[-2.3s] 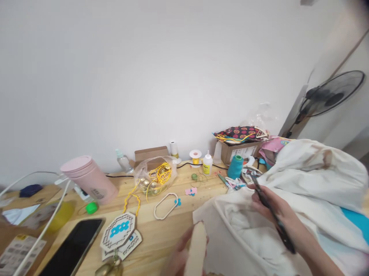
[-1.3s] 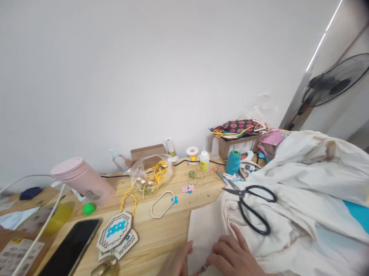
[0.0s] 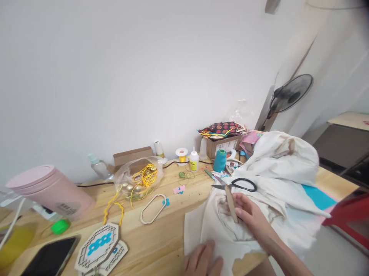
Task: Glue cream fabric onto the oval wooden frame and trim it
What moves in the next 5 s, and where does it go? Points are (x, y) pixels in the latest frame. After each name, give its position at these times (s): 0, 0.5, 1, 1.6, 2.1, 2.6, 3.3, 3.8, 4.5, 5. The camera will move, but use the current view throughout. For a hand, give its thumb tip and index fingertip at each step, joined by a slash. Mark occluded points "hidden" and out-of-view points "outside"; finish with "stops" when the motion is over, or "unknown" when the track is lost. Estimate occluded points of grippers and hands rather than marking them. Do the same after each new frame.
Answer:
oval wooden frame with floral edging: (231, 204) (226, 198) (227, 196) (216, 246) (216, 247) (216, 247) (216, 247) (217, 248) (216, 240) (217, 240)
right hand: (236, 207)/(232, 198) (227, 206)/(228, 197) (229, 205)/(230, 195) (230, 255)/(215, 233) (231, 258)/(217, 232) (227, 250)/(219, 248) (225, 262)/(219, 247) (224, 258)/(220, 247) (224, 244)/(214, 232) (227, 245)/(216, 231)

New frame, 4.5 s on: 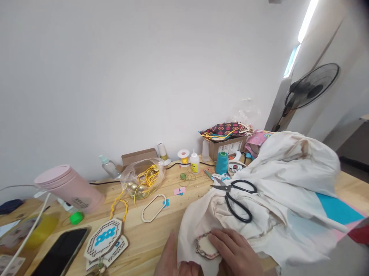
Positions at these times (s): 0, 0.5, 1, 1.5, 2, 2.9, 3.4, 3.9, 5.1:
black scissors: (234, 195) (234, 195) (234, 195) (234, 195) (234, 195) (233, 191) (236, 185) (258, 235) (251, 243)
oval wooden frame with floral edging: (210, 245) (210, 245) (205, 242) (205, 241) (208, 242) (206, 235) (209, 238) (206, 239) (205, 236)
right hand: (217, 250)/(209, 237) (220, 251)/(210, 235) (227, 253)/(213, 241) (236, 235)/(229, 229) (227, 215)/(216, 201) (243, 192)/(239, 183) (243, 188)/(240, 169) (248, 236)/(241, 216) (251, 251)/(237, 232)

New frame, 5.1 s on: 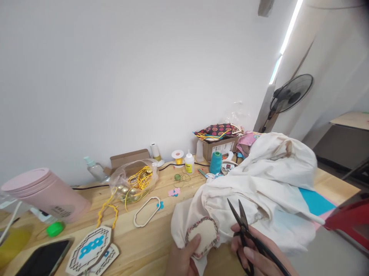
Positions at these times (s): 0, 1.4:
black scissors: (248, 238) (217, 238)
left hand: (199, 231)/(192, 214) (185, 222)/(200, 221)
right hand: (247, 246)/(233, 230) (217, 245)/(203, 223)

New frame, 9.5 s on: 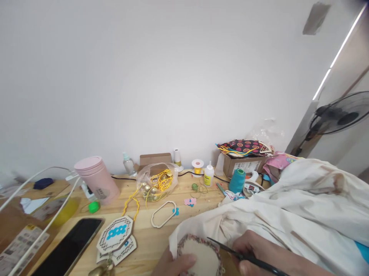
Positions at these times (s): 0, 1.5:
black scissors: (245, 258) (234, 255)
left hand: (193, 255)/(198, 231) (194, 267)/(203, 245)
right hand: (240, 272)/(249, 275) (224, 268)/(240, 267)

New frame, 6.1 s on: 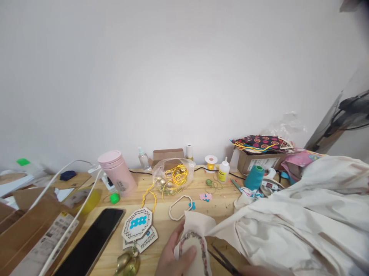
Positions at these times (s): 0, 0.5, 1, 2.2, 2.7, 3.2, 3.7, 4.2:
black scissors: hidden hidden (225, 242) (217, 241) (219, 246) (221, 252) (231, 267) (224, 252)
oval wooden frame with floral edging: (194, 254) (190, 254) (189, 254) (184, 261) (174, 271) outside outside outside
large cream fabric: (308, 226) (301, 222) (299, 218) (295, 216) (291, 219) (307, 228) stops
left hand: (196, 244)/(185, 222) (190, 246)/(181, 223) (189, 249)/(182, 222) (185, 266)/(186, 223) outside/(176, 222) outside/(178, 225) outside/(178, 229) outside/(177, 231)

